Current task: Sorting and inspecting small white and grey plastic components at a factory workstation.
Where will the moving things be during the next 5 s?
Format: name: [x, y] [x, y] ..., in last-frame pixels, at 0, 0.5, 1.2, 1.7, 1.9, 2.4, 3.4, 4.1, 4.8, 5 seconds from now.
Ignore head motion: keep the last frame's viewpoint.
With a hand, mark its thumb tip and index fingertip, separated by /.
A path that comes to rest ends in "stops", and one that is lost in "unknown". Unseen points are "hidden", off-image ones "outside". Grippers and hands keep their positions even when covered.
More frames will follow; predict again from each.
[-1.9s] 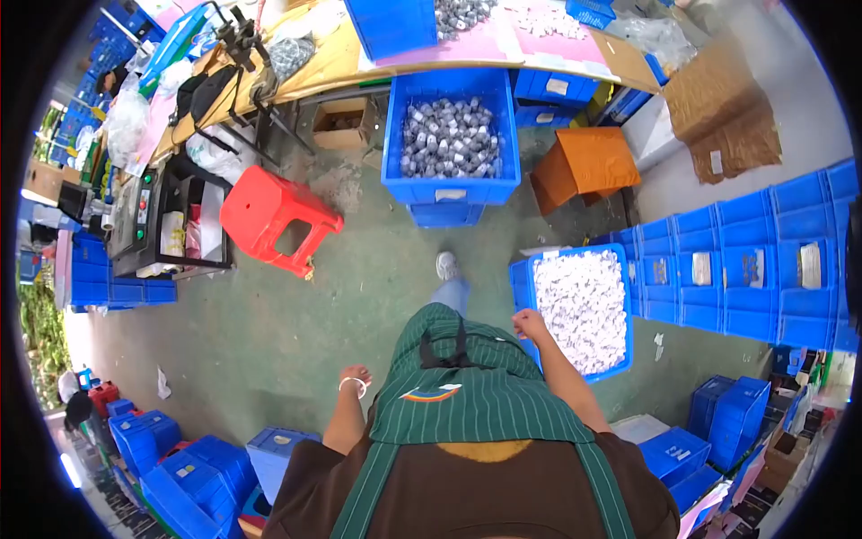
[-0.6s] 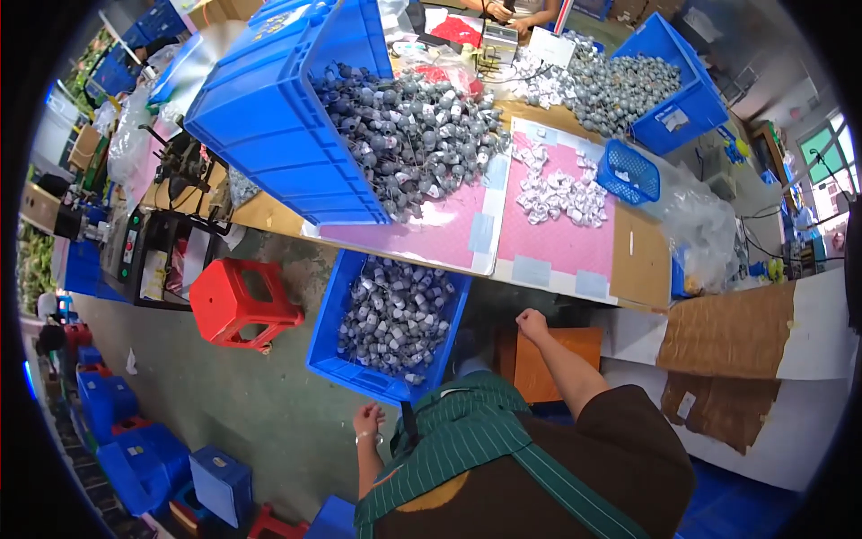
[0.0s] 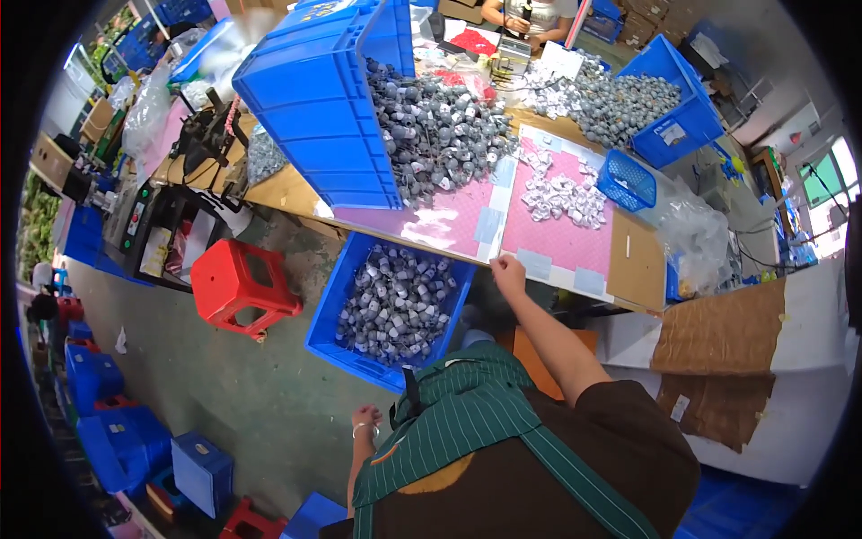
grey plastic toy figure: hidden [482, 169] [493, 201] [483, 261] [472, 261] [489, 245] [484, 243] [483, 245] [485, 243] [492, 246]
small white plastic shell: hidden hidden hidden hidden hidden [533, 221] [499, 244] [501, 239] [493, 246] [499, 249]
left hand: [372, 408]/[372, 407] [398, 375]/[396, 374] [434, 276]/[430, 272] [480, 278]/[472, 257] [468, 269]/[461, 261] [491, 258]/[484, 250] [491, 253]/[477, 241] [498, 260]/[473, 243] [491, 259]/[474, 242] [503, 260]/[481, 248]
right hand: [492, 260]/[497, 264] [475, 178]/[491, 166] [498, 209]/[502, 206] [489, 273]/[478, 261] [500, 250]/[495, 241] [534, 232]/[534, 231] [495, 244]/[495, 246] [501, 246]/[492, 236] [497, 253]/[497, 242] [501, 255]/[503, 244]

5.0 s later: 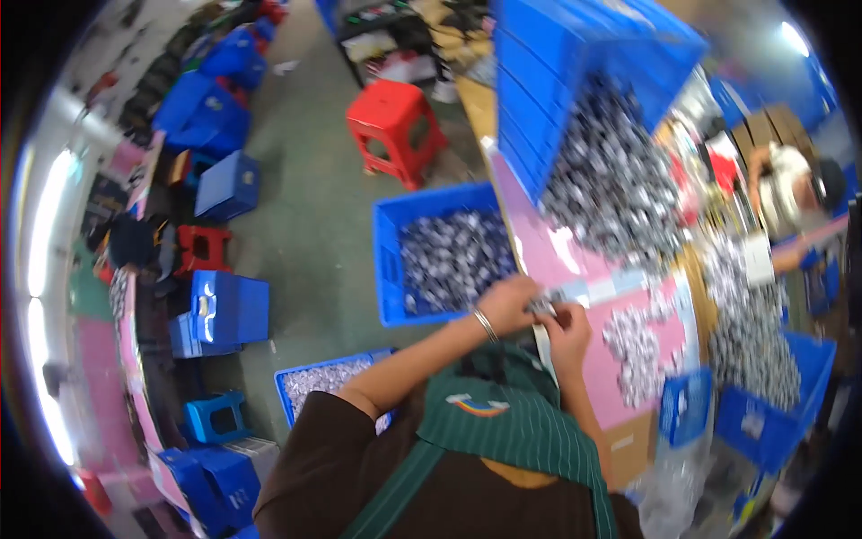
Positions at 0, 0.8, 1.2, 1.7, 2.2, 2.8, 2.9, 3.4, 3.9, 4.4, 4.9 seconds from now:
grey plastic toy figure: [544, 300] [543, 328] [562, 327] [559, 328] [559, 328] hidden hidden hidden hidden hidden hidden
small white plastic shell: [545, 309] [542, 329] [562, 327] [559, 327] [559, 327] hidden hidden hidden hidden hidden hidden
grey plastic toy figure: hidden hidden hidden [614, 229] [601, 235] [574, 299] [578, 303] [572, 309] [561, 320] [568, 319] [567, 332]
small white plastic shell: hidden hidden hidden [605, 331] [593, 356] [586, 319] [584, 317] [580, 313] [568, 317] [570, 319] [569, 332]
left hand: [539, 320]/[539, 293] [534, 346]/[537, 328] [555, 339]/[553, 325] [611, 240]/[614, 234] [602, 251]/[603, 237] [565, 312]/[573, 283] [562, 318]/[572, 286] [557, 326]/[572, 296] [551, 337]/[561, 311] [566, 333]/[569, 310] [564, 344]/[566, 328]
right hand: [543, 316]/[555, 311] [530, 333]/[543, 326] [571, 352]/[584, 347] [593, 342]/[600, 335] [592, 354]/[594, 351] [586, 324]/[590, 316] [581, 323]/[586, 315] [575, 317]/[587, 312] [564, 318]/[563, 308] [570, 324]/[575, 313] [569, 335]/[572, 332]

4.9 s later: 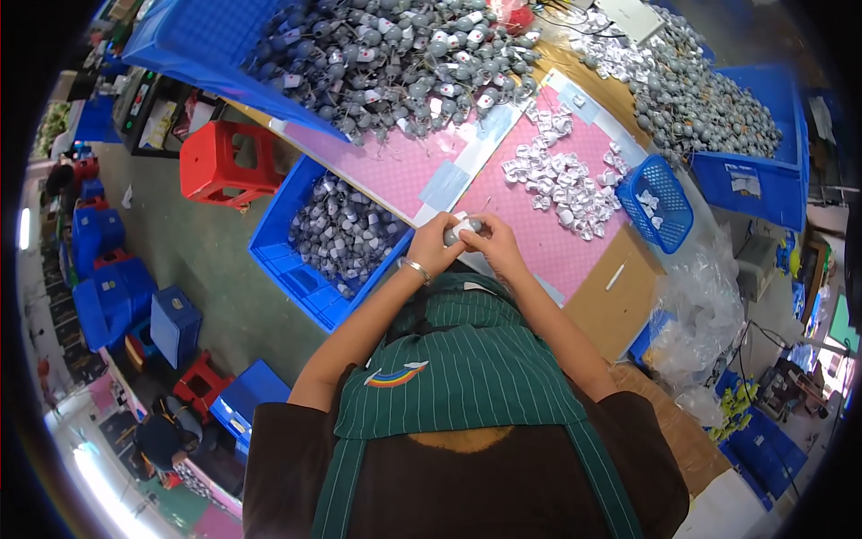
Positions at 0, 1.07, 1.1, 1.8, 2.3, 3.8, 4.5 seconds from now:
grey plastic toy figure: hidden hidden hidden hidden [460, 199] [372, 219] hidden
small white plastic shell: hidden [530, 219] [528, 221] [514, 227] [472, 212] [373, 218] hidden
left hand: [466, 243]/[458, 225] [406, 153]/[401, 145] [415, 141]/[414, 134] [402, 132]/[403, 114] [464, 219]/[456, 190] [376, 233]/[363, 218] [400, 125]/[398, 124]
right hand: [465, 232]/[469, 222] [536, 217]/[534, 210] [537, 220]/[534, 214] [505, 225]/[513, 220] [476, 218]/[478, 207] [471, 228]/[476, 214] [526, 221]/[527, 216]

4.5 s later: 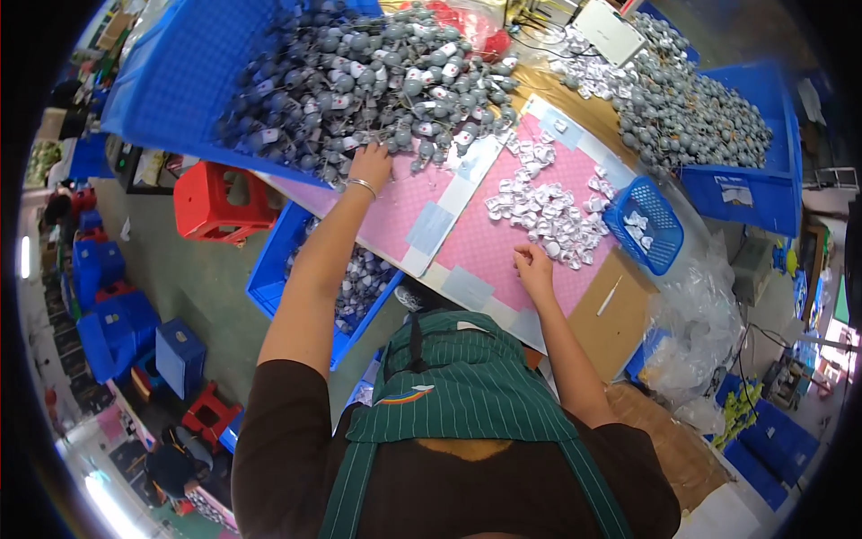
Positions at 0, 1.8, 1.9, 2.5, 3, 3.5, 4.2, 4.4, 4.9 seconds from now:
grey plastic toy figure: [376, 143] [437, 250] [439, 252] [419, 263] hidden hidden hidden hidden hidden
small white plastic shell: [520, 255] [447, 255] [447, 254] [417, 263] hidden hidden hidden hidden hidden
grey plastic toy figure: hidden [417, 185] [417, 185] [417, 185] [417, 185] [411, 195] [417, 266] [417, 269] [415, 274]
small white plastic shell: hidden hidden hidden hidden [494, 202] [486, 206] [446, 269] stops
left hand: [385, 165]/[383, 164] [435, 271]/[431, 242] [438, 276]/[435, 247] [409, 276]/[413, 263] [401, 211]/[403, 218] [439, 197]/[426, 199] [434, 273]/[423, 247] [434, 277]/[423, 248] [435, 284]/[424, 251]
right hand: [515, 254]/[516, 248] [449, 262]/[453, 246] [448, 263]/[453, 245] [431, 262]/[434, 252] [493, 211]/[498, 200] [484, 211]/[488, 198] [443, 273]/[443, 255] stops

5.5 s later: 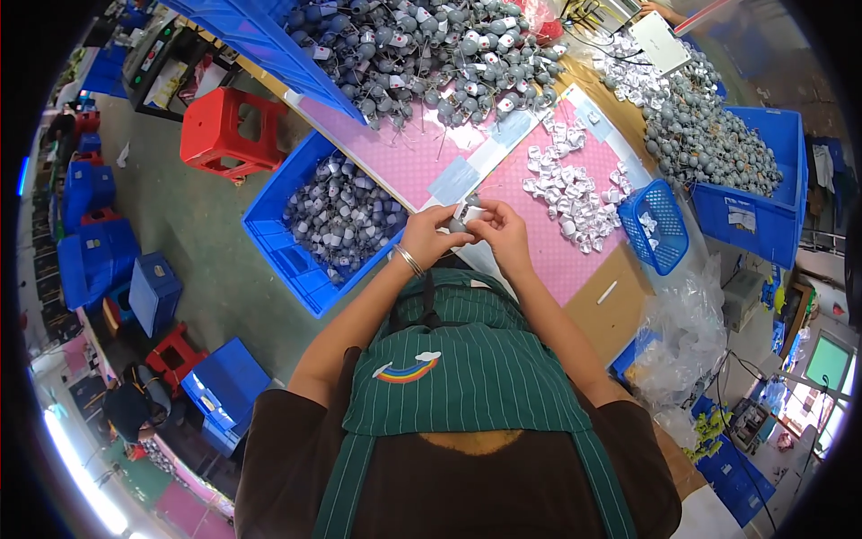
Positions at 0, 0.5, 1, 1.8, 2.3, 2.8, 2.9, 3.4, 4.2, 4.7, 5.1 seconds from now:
small white plastic shell: [471, 214] [445, 218] hidden hidden hidden hidden hidden hidden hidden hidden hidden
grey plastic toy figure: hidden hidden hidden [444, 157] [457, 202] [460, 211] [461, 211] [464, 217] [465, 211] [465, 218] [358, 219]
small white plastic shell: hidden hidden [526, 187] [509, 195] [466, 211] [469, 218] [472, 216] [475, 220] [477, 216] [467, 216] [358, 219]
left hand: [470, 240]/[466, 209] [446, 237]/[445, 215] [402, 161]/[396, 146] [448, 172]/[438, 156] [463, 222]/[453, 194] [463, 230]/[453, 205] [464, 229]/[454, 205] [470, 233]/[458, 208] [474, 230]/[460, 204] [472, 240]/[465, 212] [366, 230]/[355, 213]
right hand: [471, 223]/[475, 206] [444, 218]/[452, 207] [522, 194]/[528, 188] [505, 201]/[511, 193] [466, 216]/[470, 205] [465, 227]/[475, 215] [467, 225]/[477, 214] [465, 233]/[474, 215] [472, 228]/[475, 213] [461, 223]/[465, 209] [507, 205]/[515, 198]

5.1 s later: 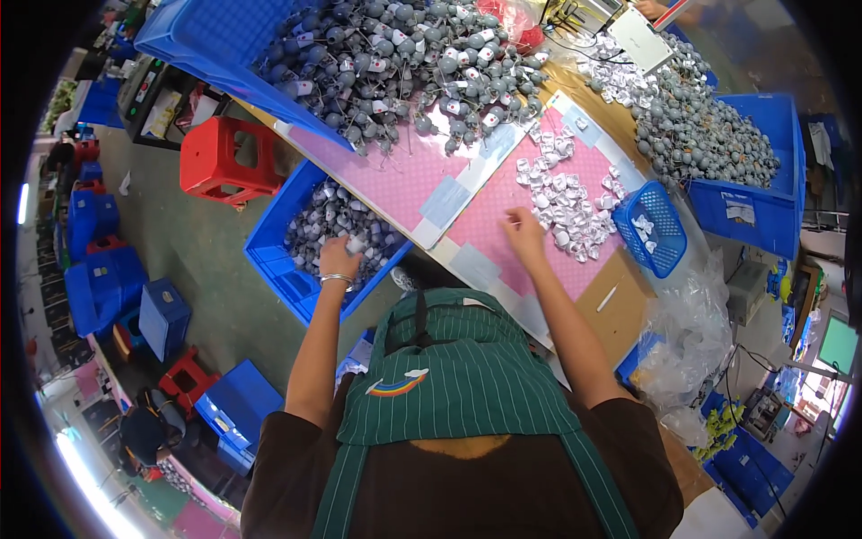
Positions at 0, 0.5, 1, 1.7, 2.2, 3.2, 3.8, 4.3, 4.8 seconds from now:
grey plastic toy figure: hidden hidden [442, 136] [459, 192] [463, 218] hidden hidden hidden hidden
small white plastic shell: hidden [516, 231] [500, 229] [479, 217] [473, 223] hidden hidden hidden hidden
grey plastic toy figure: hidden hidden hidden [442, 158] [442, 158] [442, 158] [445, 163] [465, 202] [458, 222]
small white plastic shell: hidden hidden hidden [547, 242] [547, 242] [549, 242] [530, 243] [483, 204] [468, 222]
left hand: [364, 254]/[352, 238] [459, 141]/[463, 137] [438, 156]/[435, 154] [464, 210]/[461, 191] [462, 240]/[456, 213] [375, 209]/[374, 192] [442, 172]/[447, 164] [475, 225]/[468, 202] [468, 245]/[457, 224]
right hand: [500, 222]/[508, 214] [517, 238]/[524, 228] [495, 237]/[502, 233] [478, 223]/[481, 215] [470, 231]/[482, 210] [546, 243]/[557, 240] [524, 250]/[532, 241] [477, 214]/[485, 205] [468, 227]/[471, 216]

